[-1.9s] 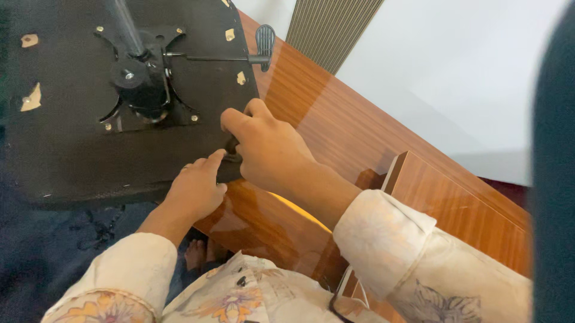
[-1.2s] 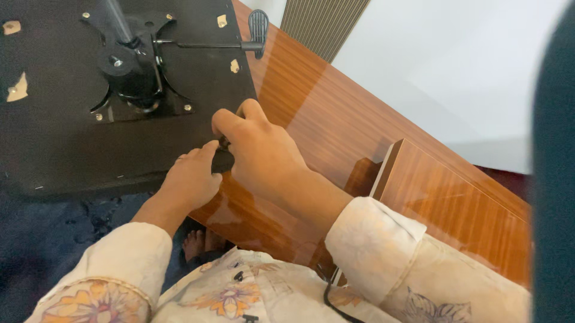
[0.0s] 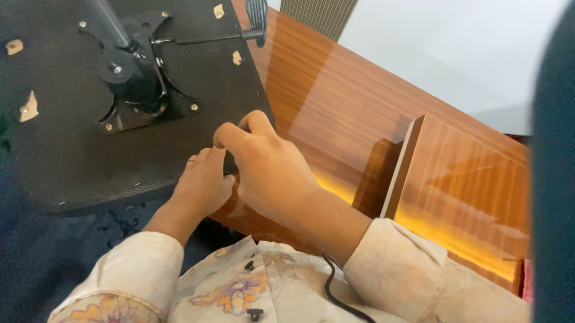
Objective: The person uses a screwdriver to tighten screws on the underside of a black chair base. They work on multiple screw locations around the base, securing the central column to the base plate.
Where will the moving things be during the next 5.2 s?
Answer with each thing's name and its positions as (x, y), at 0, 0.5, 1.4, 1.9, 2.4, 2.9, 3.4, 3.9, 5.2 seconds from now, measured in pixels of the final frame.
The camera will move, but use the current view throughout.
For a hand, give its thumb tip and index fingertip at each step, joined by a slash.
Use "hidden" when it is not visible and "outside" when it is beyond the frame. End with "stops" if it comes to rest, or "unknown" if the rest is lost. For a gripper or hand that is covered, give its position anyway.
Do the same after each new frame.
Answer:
black-handled screwdriver: (236, 147) (238, 148) (250, 146) (243, 144) (247, 148) (251, 151) (239, 145) (239, 158) (221, 153)
left hand: (228, 180)/(221, 149) (229, 178)/(224, 142) (226, 183)/(222, 142) (226, 180)/(222, 140) (223, 176)/(223, 143) (223, 175)/(226, 145) (221, 172)/(219, 141) (199, 154)/(205, 148) (207, 167)/(210, 146)
right hand: (239, 174)/(221, 145) (247, 162)/(231, 141) (257, 160)/(256, 130) (250, 158)/(242, 132) (243, 176)/(233, 156) (263, 167)/(255, 149) (260, 174)/(244, 159) (253, 181)/(243, 167) (225, 165)/(223, 149)

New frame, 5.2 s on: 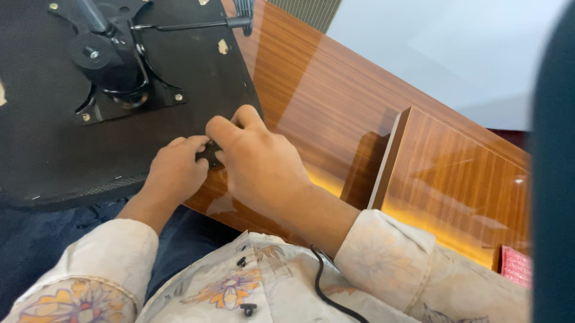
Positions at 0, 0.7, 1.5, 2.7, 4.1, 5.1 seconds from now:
black-handled screwdriver: (214, 146) (214, 146) (238, 141) (250, 145) (251, 102) (244, 166)
black office chair seat with swivel mechanism: (113, 66) (113, 66) (113, 66) (113, 66) (86, 90) (113, 97)
left hand: (201, 162)/(204, 141) (213, 175)/(206, 139) (202, 170)/(193, 151) (151, 205)/(136, 163) (109, 205)/(89, 158) (155, 179)/(82, 164)
right hand: (219, 158)/(216, 142) (222, 156)/(211, 141) (245, 154)/(245, 132) (257, 160)/(264, 153) (228, 109)/(237, 116) (221, 172)/(224, 171)

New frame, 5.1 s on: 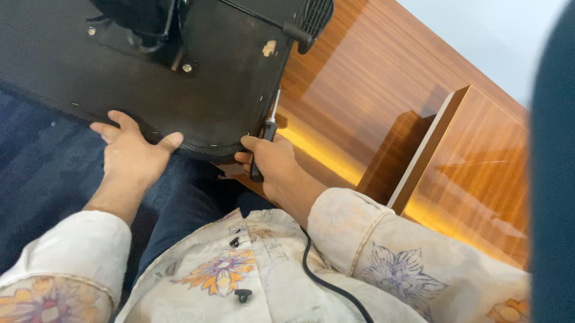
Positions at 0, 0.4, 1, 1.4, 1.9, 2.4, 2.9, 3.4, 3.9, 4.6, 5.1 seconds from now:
black-handled screwdriver: (269, 135) (241, 122) (260, 162) (250, 168) (251, 169) (242, 164) (223, 138) (222, 134) (224, 134) (227, 134) (214, 134)
black office chair seat with swivel mechanism: (148, 31) (130, 27) (151, 4) stops
left hand: (177, 135)/(105, 109) (133, 121)/(58, 83) (190, 124)/(182, 108) (191, 110)/(184, 104) (196, 122)/(195, 113) (201, 129)/(197, 125) (205, 138)/(202, 125) (211, 139)/(205, 131) (215, 140)/(209, 131) (221, 144)/(215, 142) (212, 143)/(209, 137)
right hand: (245, 138)/(247, 137) (221, 131)/(220, 130) (257, 190)/(255, 173) (255, 200)/(248, 182) (256, 200)/(250, 183) (246, 202)/(244, 159) (228, 180)/(216, 167) (230, 183)/(219, 162) (236, 192)/(215, 156) (232, 187)/(202, 146) (223, 184)/(196, 140)

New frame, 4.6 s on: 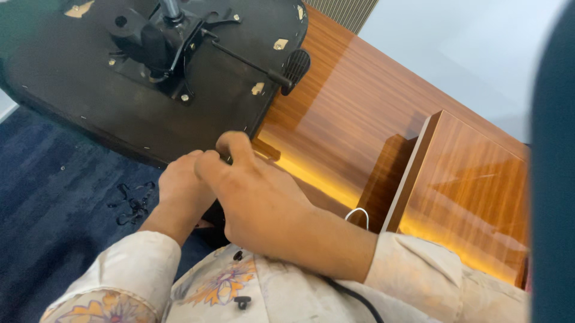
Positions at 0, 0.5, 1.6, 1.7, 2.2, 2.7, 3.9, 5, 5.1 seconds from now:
black-handled screwdriver: (225, 159) (213, 159) hidden hidden hidden hidden (218, 166) (205, 168) (203, 166)
left hand: (218, 169)/(212, 167) (209, 169)/(205, 163) (215, 180)/(207, 176) (216, 177)/(207, 177) (216, 175)/(212, 178) (206, 195)/(201, 191) (207, 163)/(224, 166) (208, 157)/(222, 160) (211, 160)/(223, 165)
right hand: (230, 208)/(202, 171) (222, 206)/(196, 165) (201, 224)/(179, 194) (196, 226)/(176, 192) (216, 220)/(193, 188) (201, 195)/(194, 170) (218, 210)/(207, 177) (208, 187)/(226, 175) (213, 205)/(219, 175)

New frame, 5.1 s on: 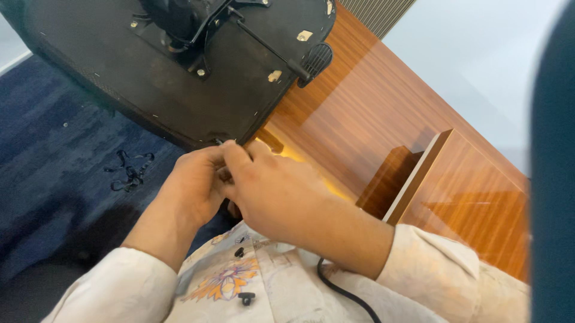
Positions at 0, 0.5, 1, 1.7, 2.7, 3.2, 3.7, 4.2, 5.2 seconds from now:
black-handled screwdriver: (224, 149) (226, 153) (234, 172) (230, 161) (230, 151) (241, 151) hidden hidden hidden
left hand: (228, 145)/(239, 152) (235, 145)/(235, 155) (237, 146)/(242, 155) (231, 144)/(239, 154) (231, 148)/(247, 159) (222, 143)/(243, 150) (214, 132)/(233, 136) (209, 124)/(225, 127) (211, 136)/(210, 117)
right hand: (229, 188)/(238, 160) (231, 196)/(231, 162) (223, 200)/(236, 170) (231, 192)/(248, 173) (236, 184)/(241, 164) (224, 178)/(222, 152) (229, 164)/(219, 138) (214, 139)/(215, 119) (207, 143)/(203, 114)

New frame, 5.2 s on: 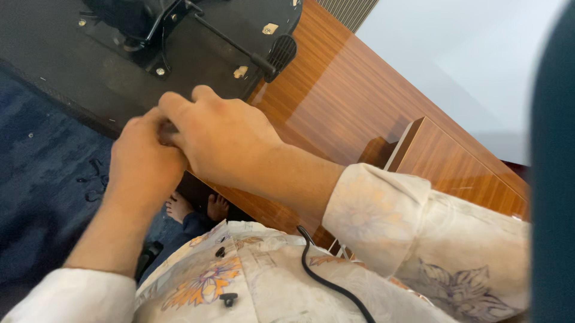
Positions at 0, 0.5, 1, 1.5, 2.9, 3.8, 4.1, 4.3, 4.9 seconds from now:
black-handled screwdriver: hidden (179, 135) hidden hidden hidden (260, 158) (250, 164) (257, 159) (266, 153)
left hand: (186, 135)/(183, 117) (201, 145)/(197, 123) (193, 144)/(192, 127) (193, 148)/(189, 141) (215, 154)/(206, 138) (185, 155)/(185, 130) (182, 140)/(180, 131) (179, 141)/(178, 133) (212, 129)/(199, 118)
right hand: (179, 142)/(173, 112) (195, 151)/(182, 121) (181, 152)/(173, 127) (191, 159)/(173, 136) (178, 147)/(203, 138) (292, 154)/(284, 164) (280, 172)/(277, 169) (280, 172)/(279, 166) (287, 170)/(287, 161)

